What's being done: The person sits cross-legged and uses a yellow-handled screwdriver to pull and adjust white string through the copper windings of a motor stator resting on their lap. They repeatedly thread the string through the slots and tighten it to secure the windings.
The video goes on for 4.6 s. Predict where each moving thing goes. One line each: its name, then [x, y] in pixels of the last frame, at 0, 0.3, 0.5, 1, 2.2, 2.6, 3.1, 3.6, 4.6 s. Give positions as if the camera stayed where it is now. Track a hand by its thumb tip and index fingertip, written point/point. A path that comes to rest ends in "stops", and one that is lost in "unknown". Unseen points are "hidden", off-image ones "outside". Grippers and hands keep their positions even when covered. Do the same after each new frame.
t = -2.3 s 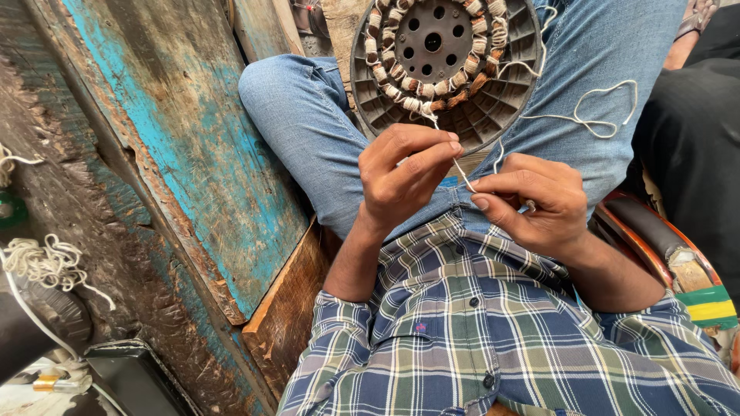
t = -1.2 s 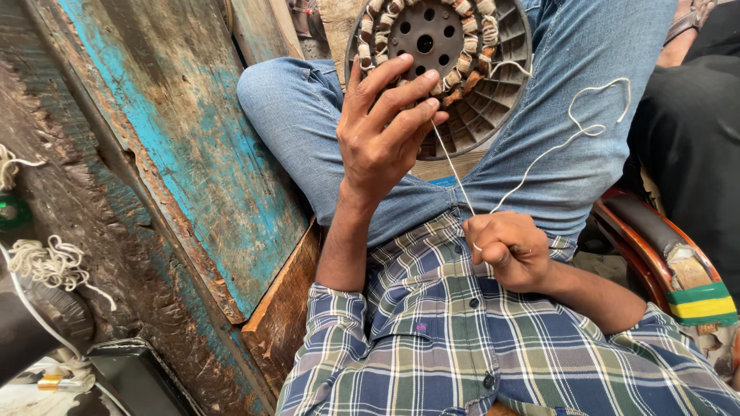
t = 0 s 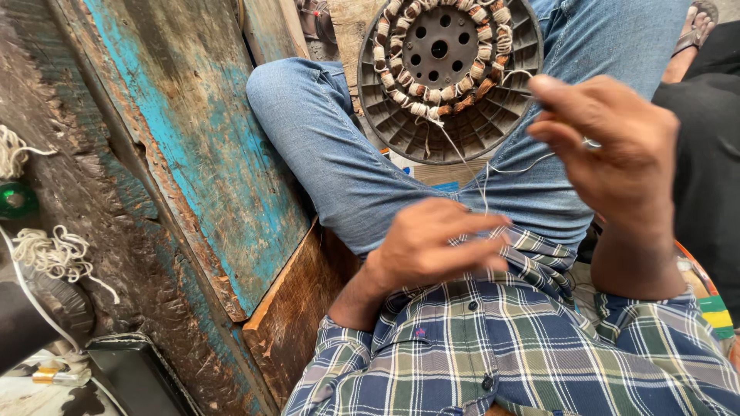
yellow-handled screwdriver: hidden [522, 131] [499, 120] [520, 155] [527, 146] [502, 143] [507, 153] [503, 140] [496, 154]
white string: [458, 153] [450, 138] [438, 138] [441, 138] [444, 140] [449, 146] [439, 136] [448, 134] [441, 134]
left hand: [496, 272]/[494, 241] [445, 130]/[433, 105] [423, 122]/[414, 114] [433, 127]/[428, 110] [441, 120]/[427, 109] [434, 118]/[424, 108] [434, 126]/[423, 123] [437, 123]/[421, 101] [426, 118]/[426, 103]
right hand: [530, 132]/[547, 88] [479, 125]/[489, 97] [469, 132]/[478, 94] [524, 225]/[531, 86] [499, 159]/[494, 113] [468, 138]/[487, 114] [470, 145]/[484, 129] [465, 134]/[476, 116] [466, 151]/[472, 132]

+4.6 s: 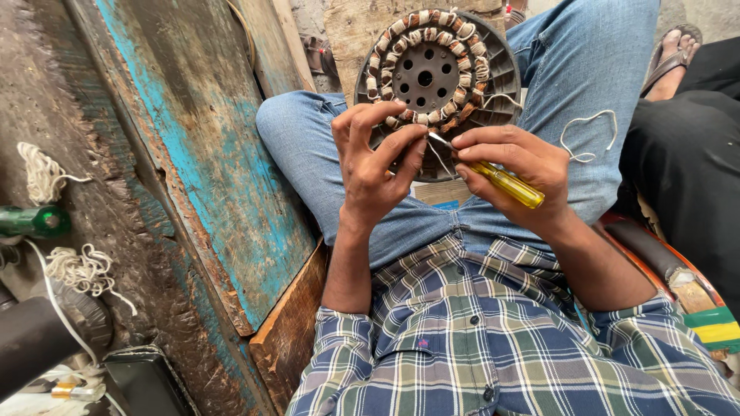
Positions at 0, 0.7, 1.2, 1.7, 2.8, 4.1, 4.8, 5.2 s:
yellow-handled screwdriver: [488, 171] [486, 162] [485, 164] [506, 155] [494, 147] [501, 150] [502, 159] [499, 160]
right hand: [460, 169]/[464, 151] [456, 167]/[451, 148] [454, 168]/[448, 148] [467, 156]/[472, 139] [458, 147]/[463, 132] [461, 147]/[469, 134] [462, 160]/[468, 145] [461, 161]/[470, 148]

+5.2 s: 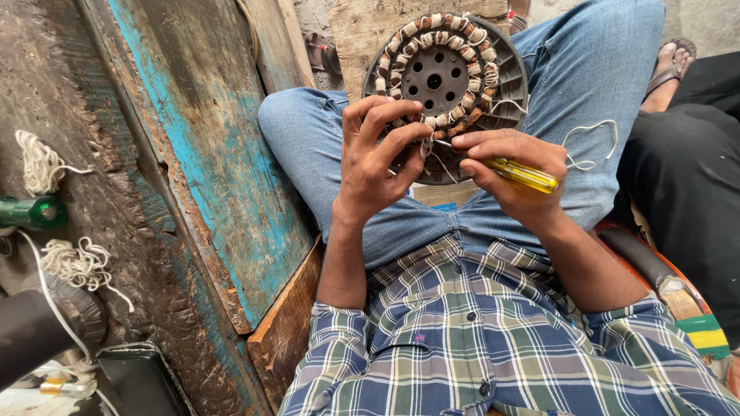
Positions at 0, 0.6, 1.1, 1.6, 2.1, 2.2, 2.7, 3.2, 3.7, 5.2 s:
yellow-handled screwdriver: [501, 165] [508, 107] [513, 150] [500, 163] [503, 137] [503, 126] [499, 87] [459, 67] [507, 148] [488, 80]
right hand: [463, 164]/[473, 152] [474, 123]/[465, 109] [485, 154]/[489, 132] [467, 167]/[478, 146] [468, 143]/[469, 125] [470, 132]/[468, 118] [463, 101]/[455, 93] [443, 81]/[433, 78] [476, 160]/[477, 139] [459, 93]/[458, 89]

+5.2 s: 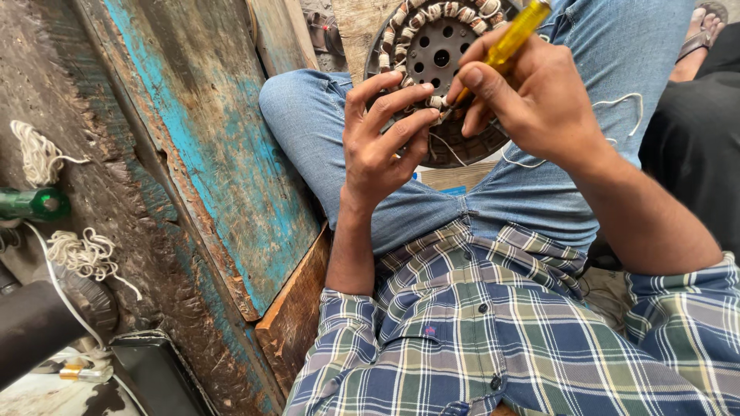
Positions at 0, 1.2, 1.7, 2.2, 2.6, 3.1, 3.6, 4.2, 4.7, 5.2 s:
yellow-handled screwdriver: [499, 53] [518, 135] [522, 141] [460, 154] [509, 180] [537, 150] [532, 149] [490, 140] [483, 133] [487, 133]
white string: [443, 141] [444, 144] [438, 146] [431, 132] [440, 138] [452, 135] [463, 137] [444, 139] [446, 143] [449, 142]
left hand: [424, 123]/[433, 110] [435, 130]/[425, 128] [428, 136]/[407, 116] [380, 118]/[385, 108] [422, 128]/[419, 116] [440, 135]/[435, 126] [458, 132]/[426, 133] [437, 138]/[432, 133] [431, 135]/[418, 120] [433, 123]/[424, 108]
right hand: [468, 69]/[467, 65] [479, 143]/[484, 123] [490, 139]/[490, 129] [456, 157]/[466, 134] [463, 172]/[469, 165] [503, 152]/[497, 136] [507, 162]/[514, 130] [482, 150]/[484, 133] [477, 138]/[476, 124] [477, 137]/[476, 117]

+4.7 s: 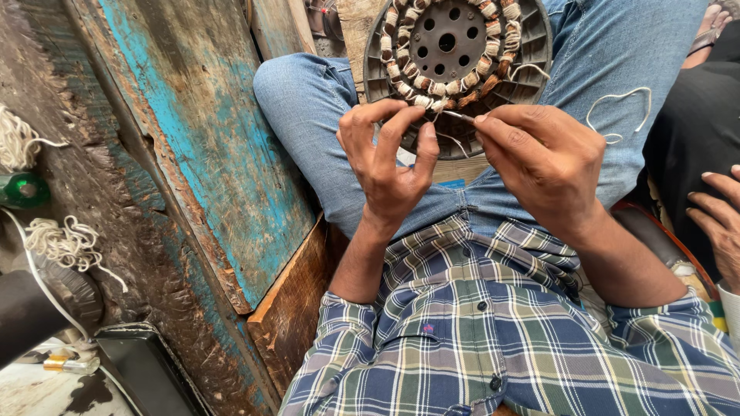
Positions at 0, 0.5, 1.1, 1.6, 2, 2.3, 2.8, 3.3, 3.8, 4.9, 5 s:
yellow-handled screwdriver: [486, 125] [490, 125] [500, 111] [497, 106] [493, 62] [481, 74] [483, 88] [484, 101] [501, 77] [488, 144] [489, 145]
white string: [446, 135] [450, 133] [451, 127] [452, 127] [451, 127] [452, 128] [454, 126] [461, 126] [458, 125] [447, 135] [449, 133]
left hand: [431, 126]/[419, 110] [434, 114]/[426, 97] [433, 116]/[423, 97] [434, 112]/[422, 95] [436, 117]/[421, 97] [435, 116]/[420, 99] [438, 115]/[422, 96] [441, 116]/[425, 98] [440, 113]/[421, 94] [428, 113]/[419, 105] [430, 114]/[421, 106]
right hand: [478, 130]/[479, 115] [479, 129]/[479, 108] [473, 125]/[476, 107] [472, 108]/[497, 89] [472, 107]/[496, 61] [465, 104]/[476, 53] [458, 107]/[492, 70] [465, 102]/[507, 78] [484, 104]/[510, 67] [473, 139]/[483, 123] [473, 142]/[481, 124]

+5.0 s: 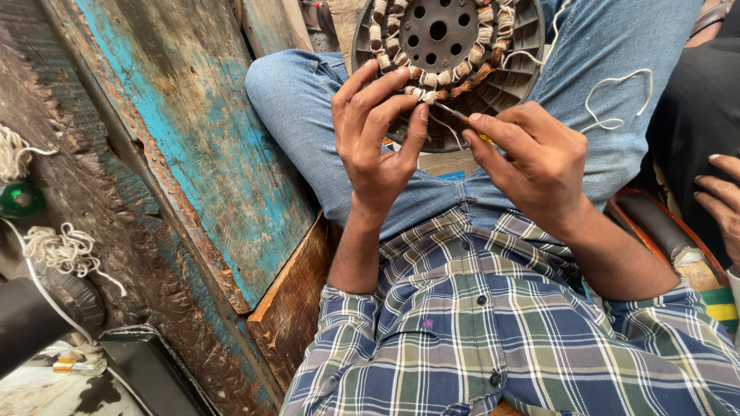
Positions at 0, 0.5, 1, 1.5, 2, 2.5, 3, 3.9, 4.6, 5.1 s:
yellow-handled screwdriver: [486, 135] [496, 132] [487, 137] [485, 129] [496, 119] [516, 111] [512, 90] [522, 109] [541, 117] [531, 130]
left hand: [424, 106]/[414, 99] [424, 104]/[415, 100] [423, 107]/[415, 101] [430, 104]/[421, 94] [429, 105]/[420, 94] [440, 106]/[434, 86] [424, 107]/[421, 93] [440, 123]/[423, 102] stops
right hand: [469, 133]/[476, 115] [475, 129]/[485, 111] [465, 137]/[472, 116] [473, 131]/[480, 113] [476, 122]/[481, 97] [484, 118]/[500, 88] [502, 122]/[503, 84] [480, 113]/[481, 91] [502, 113]/[495, 96] [489, 124]/[489, 104]

